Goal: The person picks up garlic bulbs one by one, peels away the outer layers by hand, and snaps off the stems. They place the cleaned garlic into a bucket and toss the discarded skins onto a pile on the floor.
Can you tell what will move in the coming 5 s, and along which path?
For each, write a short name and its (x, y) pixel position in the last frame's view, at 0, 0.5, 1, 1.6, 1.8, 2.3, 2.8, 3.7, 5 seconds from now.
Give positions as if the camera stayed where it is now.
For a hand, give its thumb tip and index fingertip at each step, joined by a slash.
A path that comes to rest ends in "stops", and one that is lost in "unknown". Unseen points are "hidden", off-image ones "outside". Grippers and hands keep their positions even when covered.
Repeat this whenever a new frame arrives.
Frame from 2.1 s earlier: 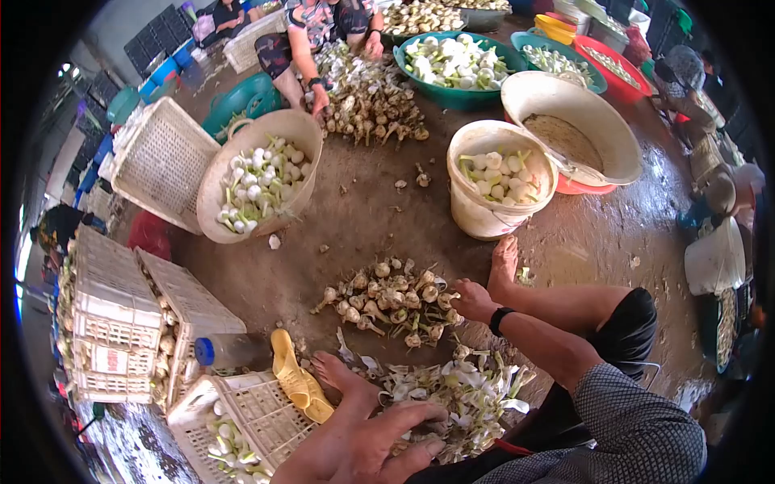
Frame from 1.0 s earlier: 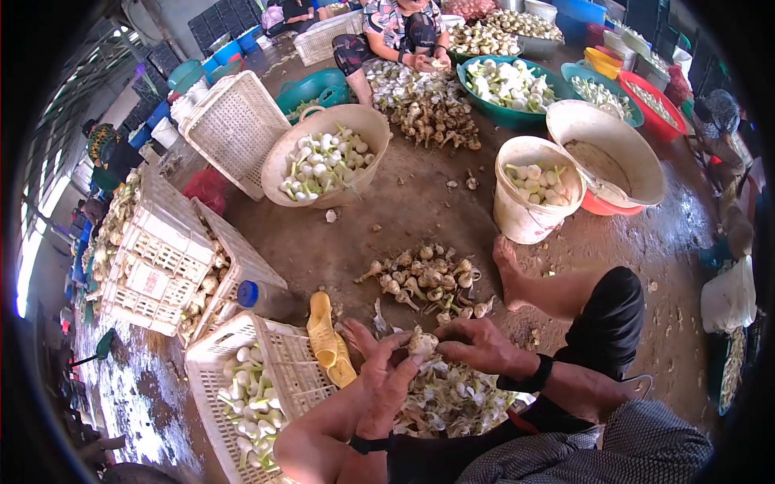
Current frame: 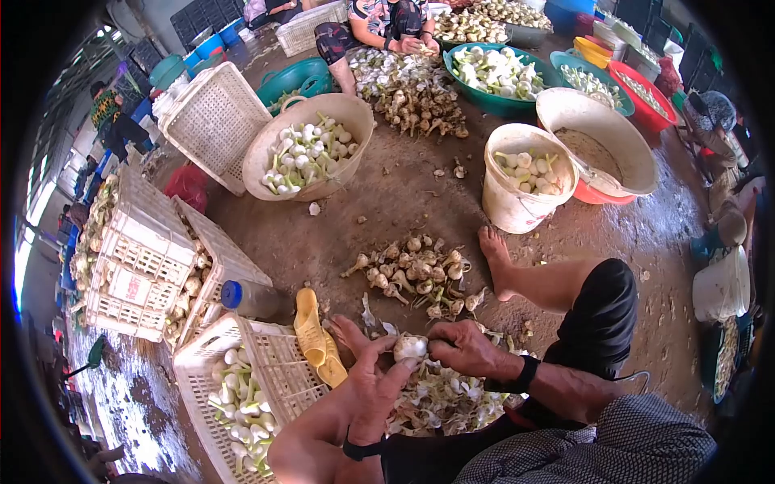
garlic bulb: (411, 348) (386, 358) (405, 363) (416, 367) (416, 365) (411, 368) (419, 359) (411, 377) hidden
left hand: (412, 362)/(399, 343) (364, 362)/(376, 341) (373, 356)/(396, 346) (391, 366)/(413, 344) (413, 369)/(414, 351) (414, 387)/(415, 346) (417, 379)/(415, 345) (415, 397)/(424, 353) (414, 362)/(413, 343)
right hand: (435, 348)/(432, 347) (440, 384)/(443, 379) (434, 372)/(427, 368) (446, 370)/(438, 387) (440, 365)/(441, 377) (434, 361)/(444, 374) (439, 370)/(442, 386) (439, 384)/(446, 376) (476, 323)/(476, 320)

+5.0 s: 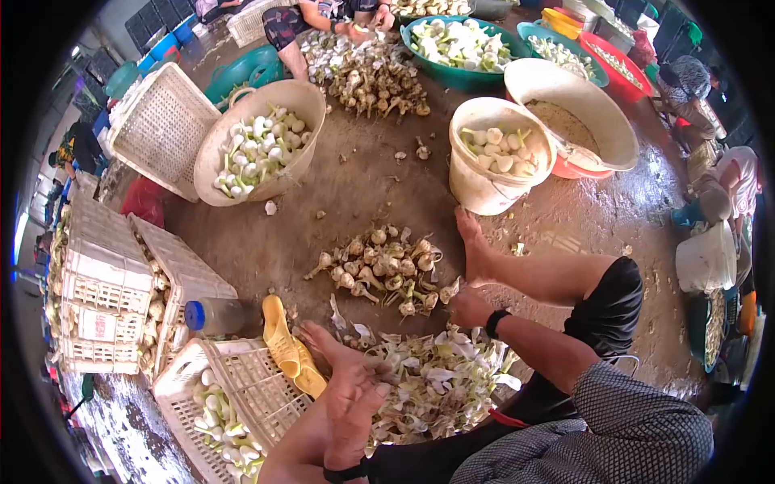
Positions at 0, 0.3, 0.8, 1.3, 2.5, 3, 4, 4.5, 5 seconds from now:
garlic bulb: hidden hidden (411, 380) (405, 380) (386, 385) (396, 391) (402, 392) (402, 360) hidden
left hand: (386, 389)/(383, 364) (399, 390)/(389, 363) (421, 401)/(400, 368) (413, 396)/(393, 367) (378, 403)/(382, 363) (394, 401)/(392, 368) (394, 404)/(391, 378) (394, 390)/(383, 367) (393, 401)/(393, 380)
right hand: (453, 317)/(453, 313) (441, 329)/(440, 316) (429, 359)/(417, 363) (425, 380)/(425, 382) (420, 402)/(417, 397) (431, 396)/(433, 406) (430, 397)/(442, 386) (421, 385)/(419, 395) (441, 240)/(444, 240)

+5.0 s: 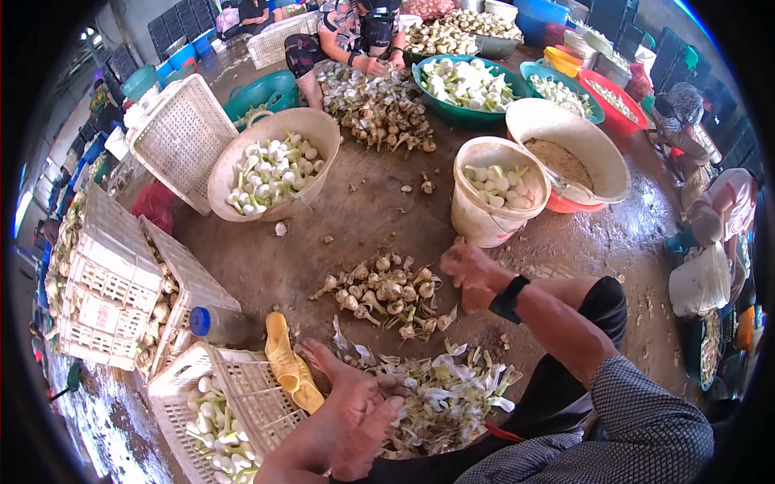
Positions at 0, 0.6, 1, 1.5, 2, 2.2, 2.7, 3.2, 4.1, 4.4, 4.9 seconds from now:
garlic bulb: hidden hidden (399, 397) (396, 389) (408, 385) (408, 384) (373, 388) (385, 394) (388, 397) (383, 397) (392, 390)
left hand: (397, 403)/(397, 385) (382, 393)/(376, 373) (389, 413)/(383, 379) (405, 403)/(392, 378) (415, 395)/(405, 371) (415, 395)/(403, 371) (353, 393)/(368, 370) (360, 394)/(384, 374) (376, 404)/(388, 374) (386, 405)/(391, 375) (399, 397)/(389, 372)
right hand: (443, 266)/(446, 266) (426, 292)/(425, 296) (422, 374)/(412, 383) (417, 390)/(417, 396) (426, 384)/(423, 382) (428, 383)/(421, 382) (425, 386)/(419, 390) (425, 402)/(422, 409) (427, 404)/(426, 413) (414, 410)/(410, 411) (412, 381)/(413, 371)

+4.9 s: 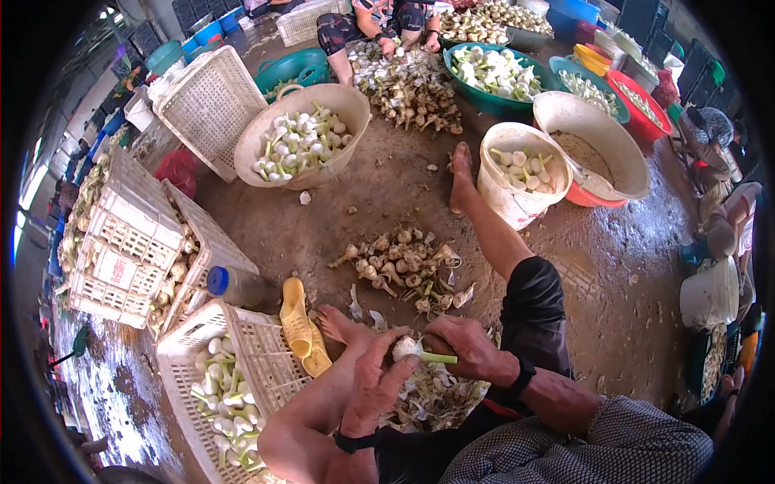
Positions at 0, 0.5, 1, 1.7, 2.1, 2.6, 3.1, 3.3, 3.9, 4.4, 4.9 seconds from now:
garlic bulb: (408, 351) (424, 366) (415, 359) (414, 354) (408, 354) (405, 351) (412, 356) (409, 361) (411, 343) hidden hidden
left hand: (414, 357)/(406, 332) (421, 367)/(423, 348) (414, 360)/(415, 349) (414, 364)/(413, 352) (402, 356)/(405, 345) (416, 358)/(414, 351) (420, 362)/(416, 340) (416, 370)/(412, 337) (424, 365)/(413, 334) (407, 354)/(405, 336) (404, 355)/(403, 339)
right hand: (428, 344)/(429, 334) (425, 337)/(426, 332) (426, 351)/(424, 345) (429, 358)/(425, 351) (437, 330)/(434, 332) (416, 352)/(416, 340) (426, 329)/(424, 331) (453, 286)/(449, 291) (426, 374)/(425, 378) (472, 214)/(465, 218) (437, 275)/(440, 274)

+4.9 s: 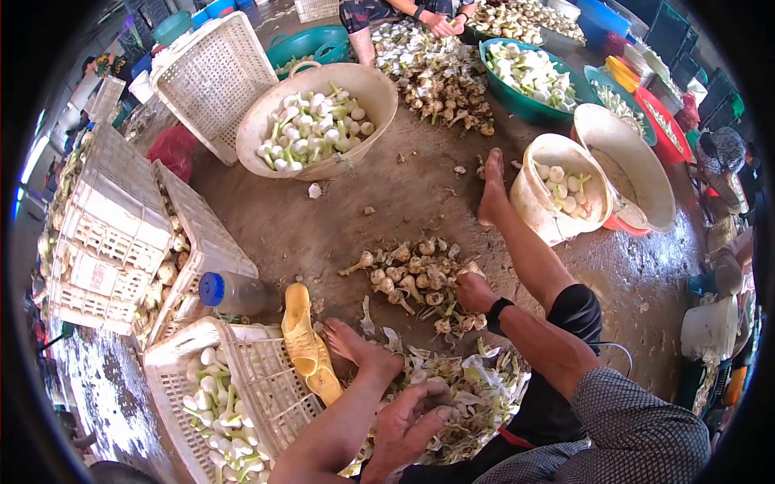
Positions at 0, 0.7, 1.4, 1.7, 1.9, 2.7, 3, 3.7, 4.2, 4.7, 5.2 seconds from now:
garlic bulb: (470, 271) (454, 399) (460, 402) (459, 399) (459, 401) (441, 422) (444, 428) (444, 413) (445, 416) (453, 423) (455, 424)
left hand: (445, 412)/(441, 390) (459, 429)/(452, 385) (459, 420)/(454, 392) (460, 415)/(456, 389) (458, 418)/(457, 391) (418, 430)/(442, 401) (420, 431)/(448, 403) (445, 424)/(448, 390) (454, 430)/(442, 389) (471, 435)/(460, 398) (476, 436)/(467, 402)
right hand: (459, 293)/(463, 292) (473, 393)/(463, 386) (482, 400)/(474, 392) (479, 399)/(475, 388) (479, 397)/(476, 387) (485, 423)/(473, 417) (494, 428)/(487, 437) (481, 424)/(473, 425) (496, 421)/(485, 417) (491, 409)/(482, 404) (491, 404)/(481, 406)

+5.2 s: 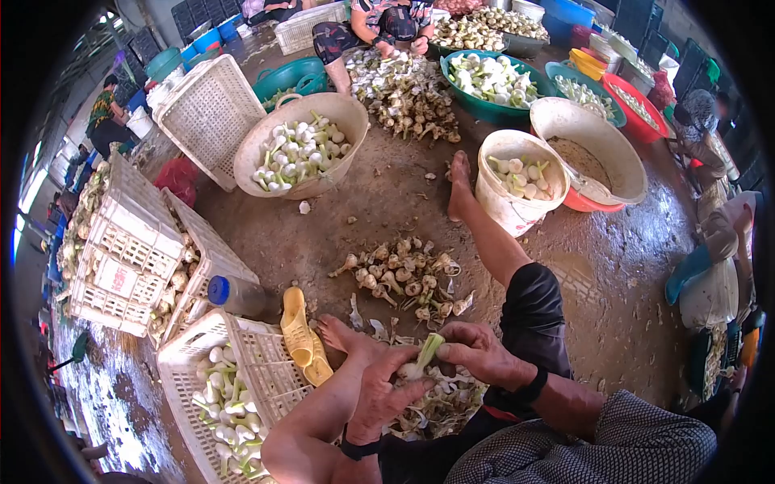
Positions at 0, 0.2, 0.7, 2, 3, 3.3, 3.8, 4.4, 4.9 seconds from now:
garlic bulb: (412, 370) (413, 370) (421, 365) (413, 360) (421, 361) (422, 360) (425, 365) (457, 338) (535, 163)
left hand: (432, 383)/(422, 352) (432, 382)/(422, 351) (437, 381)/(430, 352) (413, 367)/(413, 356) (398, 363)/(398, 352) (399, 362)/(398, 356) (401, 362)/(400, 359) (435, 396)/(435, 388) (434, 392)/(429, 378)
right hand: (440, 349)/(434, 355) (440, 347)/(435, 351) (447, 353)/(439, 358) (434, 352)/(437, 350) (431, 367)/(422, 347) (431, 368)/(424, 347) (431, 366)/(424, 350) (469, 324)/(444, 342) (549, 169)/(520, 177)

